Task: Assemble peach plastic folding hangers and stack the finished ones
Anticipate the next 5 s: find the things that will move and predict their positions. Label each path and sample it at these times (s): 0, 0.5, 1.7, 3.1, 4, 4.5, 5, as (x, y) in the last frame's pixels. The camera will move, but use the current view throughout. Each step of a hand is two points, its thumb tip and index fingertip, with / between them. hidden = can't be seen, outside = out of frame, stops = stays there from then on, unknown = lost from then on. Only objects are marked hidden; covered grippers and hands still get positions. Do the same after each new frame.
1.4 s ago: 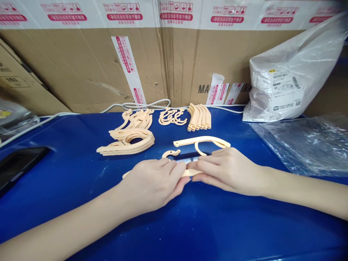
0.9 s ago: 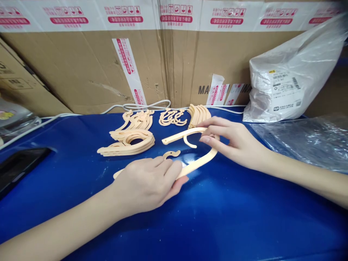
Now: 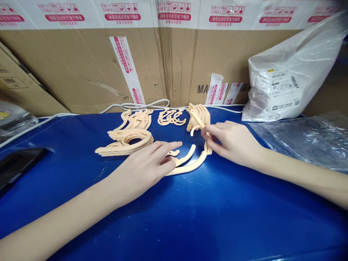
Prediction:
peach plastic folding hanger: (197, 154) (195, 154) (174, 154) (171, 162) (179, 155) stops
short peach hanger extension piece: (171, 154) (171, 154) hidden (216, 162) (221, 155) (210, 146) (199, 146)
left hand: (167, 161)/(169, 166) (174, 169)/(178, 167) (164, 151)/(163, 151) (169, 147)/(171, 145) (187, 167)/(180, 169) (186, 165)/(181, 166) (184, 163)/(178, 167)
right hand: (207, 138)/(205, 138) (205, 142)/(201, 143) (190, 167)/(172, 145) (209, 147)/(207, 154) (206, 148)/(211, 148) (201, 151)/(205, 152) (202, 144)/(206, 153)

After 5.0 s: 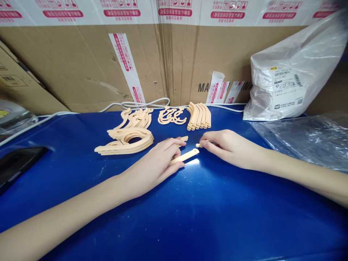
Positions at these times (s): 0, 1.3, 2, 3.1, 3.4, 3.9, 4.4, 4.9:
peach plastic folding hanger: (179, 152) (183, 152) (184, 153) (185, 156) (183, 159) (177, 164) (179, 164) (191, 166)
short peach hanger extension piece: (200, 146) (203, 149) (203, 153) (205, 158) (201, 160) (193, 163) (186, 174) (199, 171)
left hand: (184, 162)/(178, 166) (184, 163)/(189, 158) (185, 164)/(185, 166) (185, 165)/(183, 172) (185, 165)/(181, 165) (177, 154)/(182, 149) (179, 157)/(184, 154) (171, 160)/(190, 148)
right hand: (202, 143)/(206, 152) (200, 155)/(207, 156) (200, 157)/(207, 153) (201, 166)/(210, 157) (209, 167)/(211, 168) (200, 194)/(205, 182) (207, 180)/(199, 186) (201, 150)/(199, 152)

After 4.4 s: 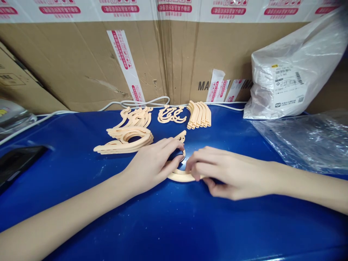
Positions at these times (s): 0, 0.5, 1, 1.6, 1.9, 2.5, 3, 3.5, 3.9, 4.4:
peach plastic folding hanger: (179, 163) (192, 165) (194, 172) (187, 151) (180, 140) (127, 134) (133, 134) stops
short peach hanger extension piece: (186, 173) (200, 170) (204, 164) (195, 142) (190, 131) hidden hidden hidden hidden hidden
left hand: (179, 156)/(184, 153) (171, 159)/(190, 147) (187, 187)/(192, 153) (185, 170)/(182, 133) (175, 158)/(176, 125) (125, 142)/(125, 124) (129, 142)/(131, 125) (129, 143)/(132, 125) (128, 147)/(128, 120) (130, 148)/(129, 119)
right hand: (208, 179)/(199, 185) (201, 149)/(199, 151) (199, 155)/(196, 153) (198, 142)/(205, 151) (203, 126)/(207, 148) (197, 146)/(198, 154) stops

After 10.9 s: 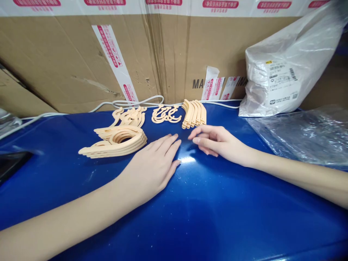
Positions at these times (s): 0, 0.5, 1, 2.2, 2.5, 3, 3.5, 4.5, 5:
pair of long peach hanger arms: (202, 112) (202, 112) (203, 112) (184, 171) (184, 171) (191, 172) stops
peach plastic hanger hook: hidden hidden hidden (169, 118) (169, 118) (169, 118) (169, 117) (163, 152) (163, 154)
pair of short peach hanger extension pieces: hidden hidden hidden (109, 115) (109, 115) (109, 115) (109, 115) (102, 102) (99, 97)
left hand: (182, 162)/(182, 144) (182, 157)/(179, 138) (179, 157)/(177, 139) (170, 177)/(175, 171) (170, 177)/(175, 171) (174, 180)/(178, 171) (177, 178)/(177, 161) unknown
right hand: (193, 140)/(191, 142) (199, 107)/(210, 100) (196, 110)/(202, 104) (193, 176)/(184, 171) (189, 178)/(185, 171) (176, 111)/(177, 112) (168, 113)/(169, 111) (176, 160)/(179, 164) (176, 147)/(175, 145)

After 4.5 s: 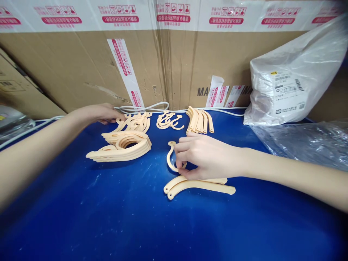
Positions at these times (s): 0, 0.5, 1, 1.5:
pair of short peach hanger extension pieces: (114, 110) (111, 104) (190, 153) (197, 156)
right hand: (182, 170)/(185, 173) (184, 157)/(182, 154) (205, 145)/(200, 136) (208, 139)/(206, 136)

